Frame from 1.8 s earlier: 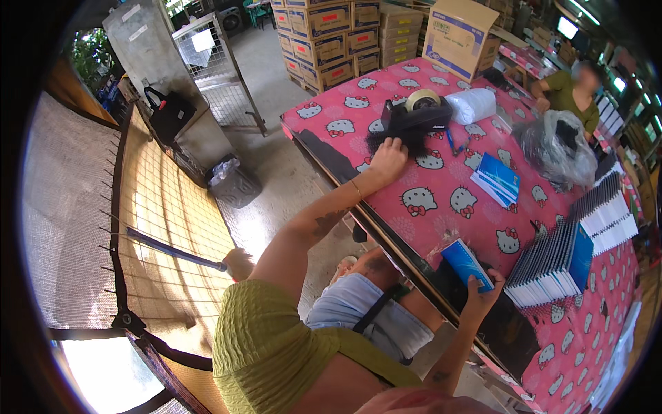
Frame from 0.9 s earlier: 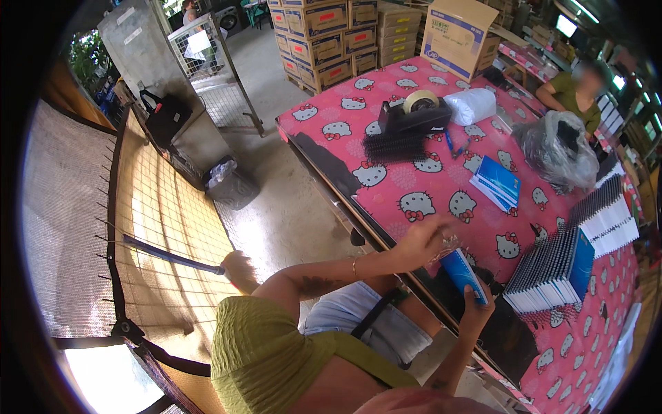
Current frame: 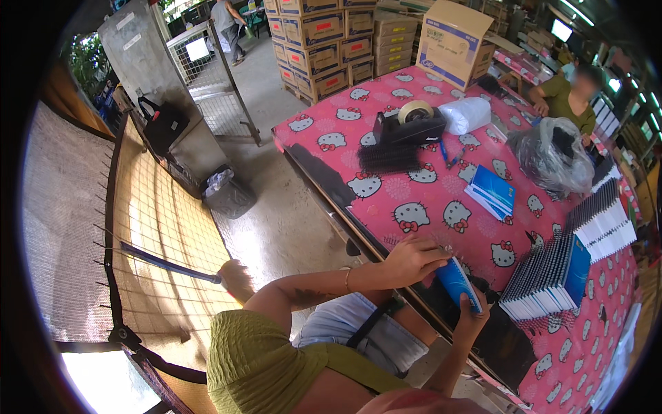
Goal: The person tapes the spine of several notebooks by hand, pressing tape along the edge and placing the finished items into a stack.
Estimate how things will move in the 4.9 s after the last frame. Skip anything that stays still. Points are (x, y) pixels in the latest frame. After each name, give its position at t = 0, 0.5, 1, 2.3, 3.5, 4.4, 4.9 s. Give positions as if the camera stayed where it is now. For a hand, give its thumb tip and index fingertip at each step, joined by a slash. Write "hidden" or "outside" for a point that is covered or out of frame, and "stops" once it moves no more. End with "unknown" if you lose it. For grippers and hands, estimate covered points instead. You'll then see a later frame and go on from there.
black spiral coil: (445, 252) (447, 253) (447, 253) (452, 269) hidden hidden (449, 253)
left hand: (443, 264)/(449, 254) (445, 263)/(452, 255) (445, 263)/(452, 255) (447, 279)/(456, 265) (452, 306)/(470, 265) (448, 298)/(463, 270) (440, 311)/(462, 279)
right hand: (465, 294)/(468, 286) (464, 295)/(469, 288) (466, 295)/(469, 287) (462, 298)/(466, 289) (455, 291)/(461, 279) (451, 288)/(456, 276) (451, 288)/(456, 278)

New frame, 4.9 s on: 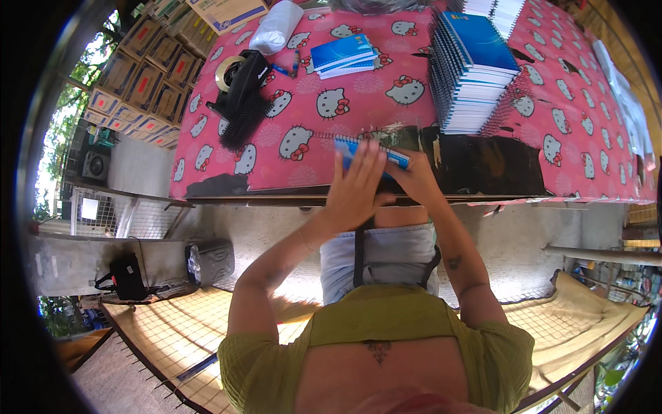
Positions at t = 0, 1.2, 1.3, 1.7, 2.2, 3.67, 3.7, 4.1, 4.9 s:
blue notebook: (372, 156) (390, 164) (390, 168) (409, 102) (478, 37) stops
blue notebook: (341, 52) (341, 52) (341, 52) (341, 52) (341, 52) (396, 147) (398, 146) (407, 148) (403, 152)
black spiral coil: (346, 140) (395, 154) (398, 158) (422, 105) (451, 37) hidden hidden hidden hidden
left hand: (392, 190)/(382, 148) (390, 157)/(389, 148) (390, 160)/(390, 148) (388, 111)/(398, 98) (448, 45)/(465, 38) (259, 126)/(253, 117) (260, 123)/(254, 114) (352, 140)/(346, 118) (355, 154)/(354, 142)
right hand: (383, 164)/(379, 151) (412, 161)/(410, 153) (412, 163)/(412, 157) (453, 129)/(467, 110) (502, 76)/(516, 57) (400, 155)/(401, 142) (401, 155)/(401, 142) (410, 155)/(409, 143) (407, 157)/(406, 146)

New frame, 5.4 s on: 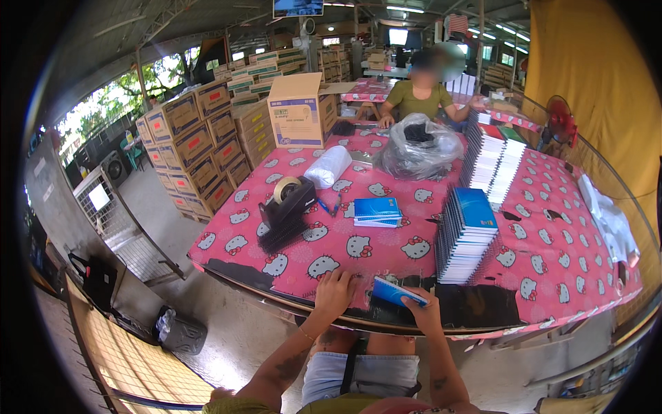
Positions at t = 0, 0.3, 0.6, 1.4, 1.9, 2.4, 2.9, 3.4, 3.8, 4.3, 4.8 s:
blue notebook: (398, 293) (399, 303) (350, 277) (350, 277) (354, 275) (357, 277) (359, 286) (381, 293) stops
left hand: (355, 281)/(351, 273) (379, 304)/(381, 291) (337, 283)/(331, 280) (337, 281)/(329, 282) (342, 280)/(335, 281) (344, 281)/(340, 282) (344, 288)/(342, 282) (364, 300)/(361, 293) (343, 289)/(341, 282) (347, 285)/(343, 285) (362, 285)/(363, 275)
right hand: (404, 298)/(404, 289) (406, 307)/(406, 296) (393, 352)/(399, 343) (397, 351)/(404, 339) (400, 352)/(405, 344) (342, 342)/(343, 327) (352, 349)/(352, 324) (385, 295)/(390, 280) (386, 297)/(386, 289) (385, 303)/(387, 295) (388, 296)/(388, 289)

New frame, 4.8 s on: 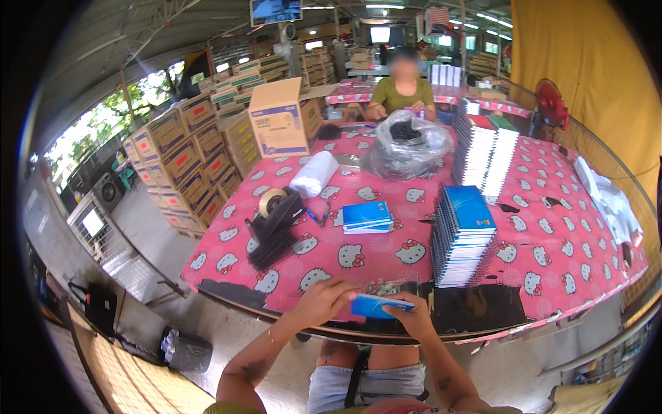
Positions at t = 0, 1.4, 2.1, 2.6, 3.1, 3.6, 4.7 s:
blue notebook: (381, 306) (388, 315) (382, 313) (373, 311) (378, 313) (377, 314) (451, 173)
black spiral coil: (349, 292) hidden hidden (352, 299) (350, 300) (344, 302) (446, 188)
left hand: (356, 299)/(356, 288) (388, 325)/(370, 289) (391, 331)/(375, 296) (398, 336)/(386, 298) (398, 324)/(393, 297) (397, 315)/(397, 309) (468, 184)/(464, 165)
right hand: (384, 307)/(384, 300) (387, 314)/(387, 305) (385, 317)/(381, 302) (385, 318)/(381, 304) (384, 319)/(382, 305) (412, 312)/(408, 306) (505, 227)/(517, 197)

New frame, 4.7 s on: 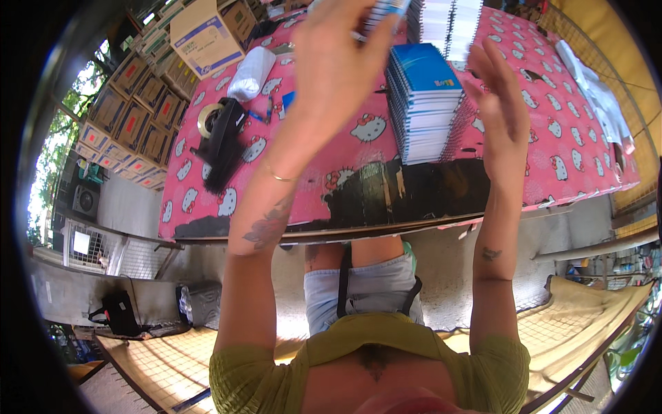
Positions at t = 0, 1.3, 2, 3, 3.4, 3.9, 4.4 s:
blue notebook: (372, 14) (431, 65) stops
blue notebook: (289, 101) (304, 98) (343, 174) (335, 188) (334, 189) stops
black spiral coil: (362, 31) (406, 73) hidden hidden hidden hidden hidden
black spiral coil: hidden hidden hidden hidden (285, 188) (297, 188) (300, 188)
left hand: (406, 29)/(396, 6) (312, 112)/(313, 103) (341, 176)/(339, 154) (243, 154)/(236, 151) (295, 186)/(291, 181) (305, 194)/(301, 180) (306, 194)/(304, 183)
right hand: (474, 86)/(487, 49) (358, 179)/(350, 168) (357, 179)/(364, 152) (361, 189)/(356, 176) (358, 190)/(354, 180) stops

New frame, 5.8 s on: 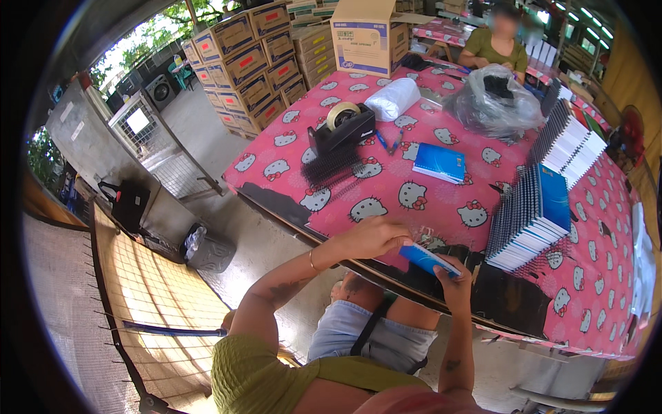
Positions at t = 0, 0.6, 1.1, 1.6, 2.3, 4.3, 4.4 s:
blue notebook: (429, 261) (431, 262) (436, 263) (427, 256) (442, 265) (554, 196) (554, 196)
black spiral coil: (400, 238) hidden hidden (411, 237) (442, 257) (538, 190) (538, 190)
left hand: (408, 249)/(410, 238) (423, 265)/(420, 223) (424, 286)/(433, 246) (435, 289)/(442, 247) (438, 262)/(445, 248) (439, 177)/(444, 170) (439, 177)/(445, 172)
right hand: (436, 267)/(437, 257) (437, 264)/(438, 254) (437, 264)/(439, 252) (436, 263)/(437, 250) (427, 265)/(430, 254) (464, 284)/(484, 258) (459, 279)/(482, 253)

